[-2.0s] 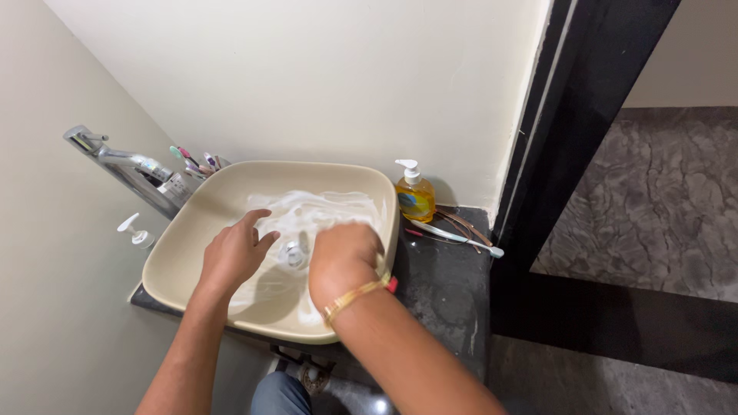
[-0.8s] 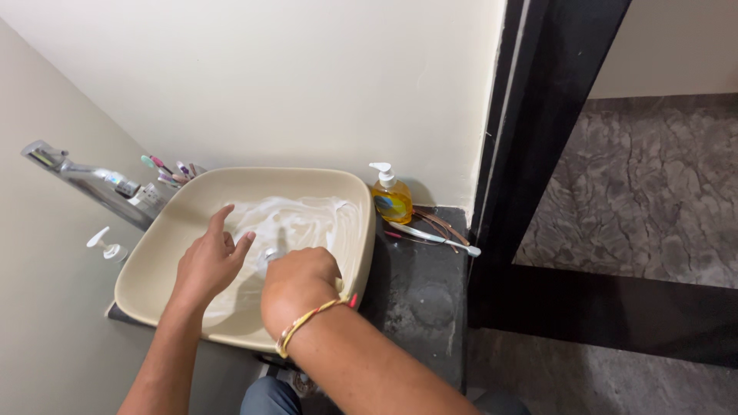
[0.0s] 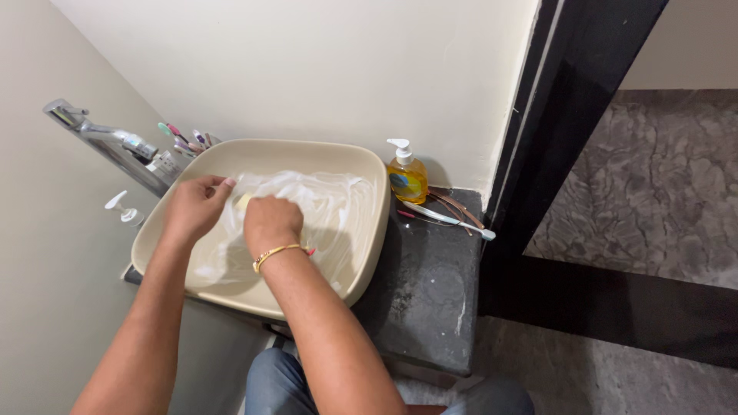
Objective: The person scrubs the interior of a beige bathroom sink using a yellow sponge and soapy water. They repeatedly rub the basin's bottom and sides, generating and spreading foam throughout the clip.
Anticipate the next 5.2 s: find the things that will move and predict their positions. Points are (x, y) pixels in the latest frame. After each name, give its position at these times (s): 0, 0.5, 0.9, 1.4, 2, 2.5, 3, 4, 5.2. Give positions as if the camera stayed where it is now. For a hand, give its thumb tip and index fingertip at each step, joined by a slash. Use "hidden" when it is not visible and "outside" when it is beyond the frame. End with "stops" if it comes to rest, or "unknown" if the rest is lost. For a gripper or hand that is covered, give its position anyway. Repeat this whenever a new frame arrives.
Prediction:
yellow scrub brush: (243, 203) (246, 175) (228, 226) (248, 185) (241, 180) (236, 175) (241, 188) (239, 180) (266, 190)
left hand: (231, 181)/(225, 183) (191, 175)/(193, 181) (202, 177)/(206, 181) (223, 197)/(240, 195) (240, 217)/(241, 219) (217, 204)/(221, 191) (216, 220)/(221, 206) (215, 213)/(220, 197) (266, 228)/(275, 215)
right hand: (261, 215)/(260, 220) (249, 199)/(246, 202) (253, 211)/(254, 212) (224, 209)/(224, 207) (255, 161)/(258, 169) (257, 153)/(262, 164) (270, 151)/(276, 160) (287, 167)/(291, 178) (284, 168)/(290, 177)

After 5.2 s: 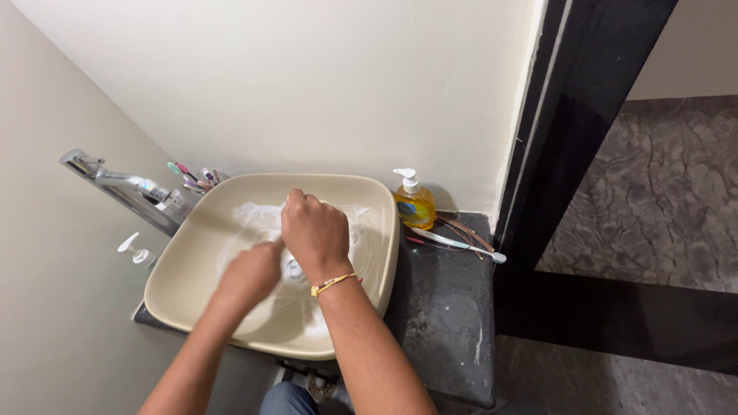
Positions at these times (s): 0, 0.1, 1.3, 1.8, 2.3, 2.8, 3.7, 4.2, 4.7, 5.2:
yellow scrub brush: (273, 222) (274, 222) (214, 255) (233, 245) (264, 241) (259, 241) (256, 222) (235, 285) (233, 271) hidden
left hand: (275, 260)/(284, 246) (255, 254)/(266, 230) (170, 292)/(194, 263) (200, 273)/(219, 252) (225, 269)/(241, 249) (201, 272)/(233, 244) (230, 253)/(237, 240) (193, 307)/(195, 302) (179, 293)/(194, 280) (229, 274)/(259, 249)
right hand: (292, 202)/(298, 210) (293, 203)/(299, 210) (285, 207)/(291, 217) (285, 211)/(291, 221) (282, 214)/(290, 223) (281, 215)/(290, 224) (275, 220)/(284, 227) (270, 220)/(281, 228) (270, 222)/(281, 231) (274, 228)/(283, 232)

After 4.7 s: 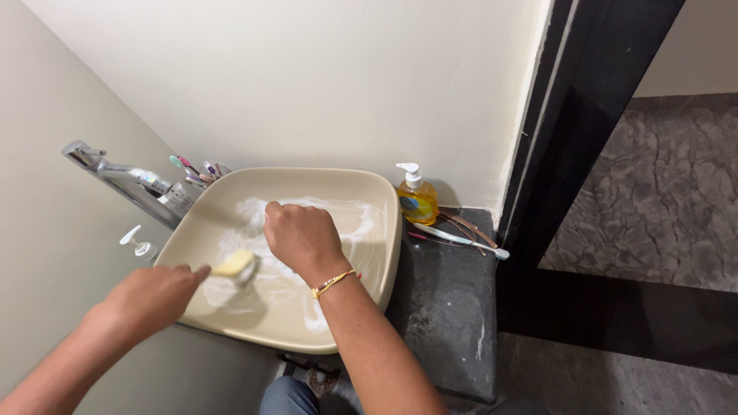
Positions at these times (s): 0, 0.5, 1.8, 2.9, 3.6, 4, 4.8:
yellow scrub brush: (232, 265) hidden (287, 264) hidden (336, 216) (326, 219) (352, 232)
left hand: (178, 287)/(194, 274) (228, 268)/(258, 243) (243, 291)/(279, 262) (300, 272)/(303, 269) (327, 212)/(342, 225) (311, 225)/(312, 223) (293, 209)/(290, 213)
right hand: (269, 217)/(280, 226) (272, 223)/(281, 227) (288, 206)/(293, 213) (312, 187)/(313, 192) (312, 245)/(325, 236) (346, 233)/(347, 239) (380, 230)/(381, 238)

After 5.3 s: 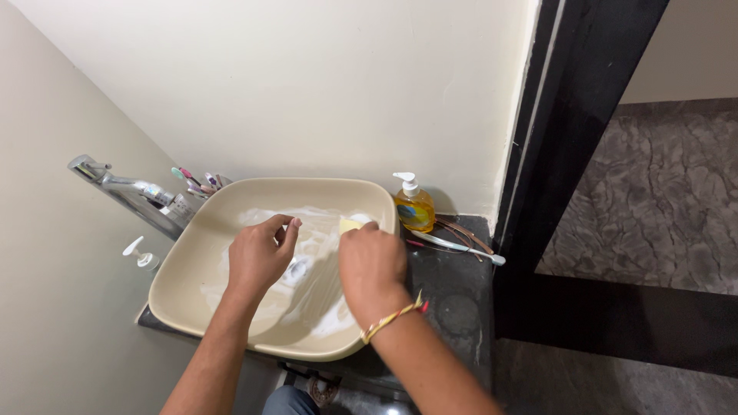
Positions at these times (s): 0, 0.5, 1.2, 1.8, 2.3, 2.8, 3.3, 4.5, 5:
yellow scrub brush: (348, 227) hidden hidden hidden hidden (278, 232) (300, 222) (301, 234) (283, 228)
left hand: (297, 222)/(293, 225) (296, 223)/(293, 226) (295, 224)/(291, 227) (294, 225)/(290, 228) (276, 216)/(274, 218) (261, 214)/(252, 199) (264, 217)/(251, 201) (262, 229)/(251, 256) (268, 238)/(277, 249)
right hand: (362, 247)/(363, 249) (343, 277)/(342, 285) (340, 270)/(337, 273) (333, 276)/(332, 281) (306, 243)/(306, 246) (297, 249)/(295, 251) (299, 255)/(298, 257) (303, 260)/(304, 262) (268, 270)/(264, 272)

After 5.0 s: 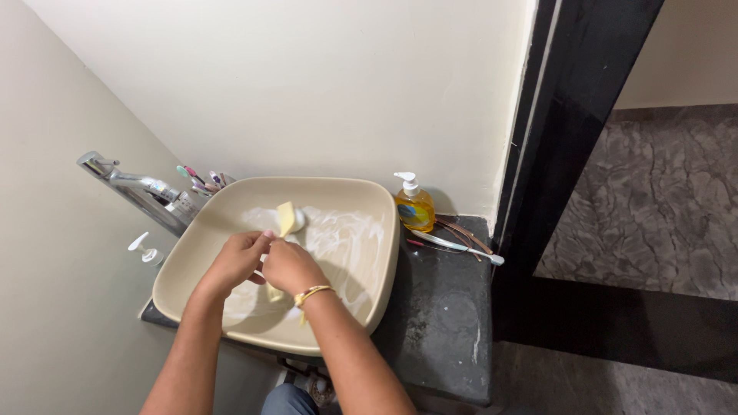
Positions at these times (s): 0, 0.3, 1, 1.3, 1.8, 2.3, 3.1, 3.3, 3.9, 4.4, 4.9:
yellow scrub brush: (285, 224) (302, 226) (252, 243) (243, 246) (246, 241) (257, 235) (264, 229) (257, 226) (265, 224) (242, 223) (250, 214)
left hand: (270, 232)/(279, 244) (268, 243)/(274, 242) (232, 264)/(238, 257) (223, 269)/(228, 263) (228, 264)/(232, 257) (236, 258)/(241, 250) (245, 249)/(250, 242) (240, 248)/(245, 244) (243, 251)/(240, 240) (227, 249)/(227, 240) (232, 236)/(236, 231)
right hand: (270, 264)/(266, 266) (287, 257)/(285, 257) (296, 237)/(298, 239) (298, 237)/(299, 240) (301, 238)/(301, 241) (303, 240)/(302, 242) (304, 242)/(302, 243) (303, 242)/(303, 244) (304, 243)/(302, 245) (306, 244)/(304, 246) (308, 250)/(307, 249)

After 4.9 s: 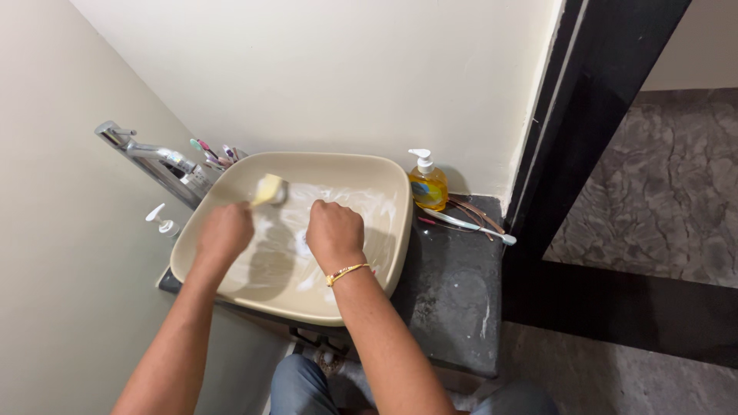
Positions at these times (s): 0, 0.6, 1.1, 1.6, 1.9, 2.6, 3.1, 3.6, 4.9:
yellow scrub brush: (265, 191) (287, 193) (298, 203) (304, 203) (308, 202) (316, 202) (310, 197) (357, 199) (358, 191)
left hand: (247, 213)/(251, 208) (265, 218)/(271, 210) (275, 227)/(281, 220) (293, 231)/(298, 230) (308, 229)/(313, 229) (295, 222)/(299, 218) (282, 220)/(288, 213) (320, 238)/(319, 236) (327, 213)/(339, 207)
right hand: (322, 228)/(322, 227) (324, 212)/(325, 214) (324, 207)/(329, 210) (324, 208)/(330, 211) (324, 205)/(332, 190) (318, 210)/(330, 175) (319, 212)/(327, 175) (322, 213)/(330, 176) (323, 207)/(338, 205)

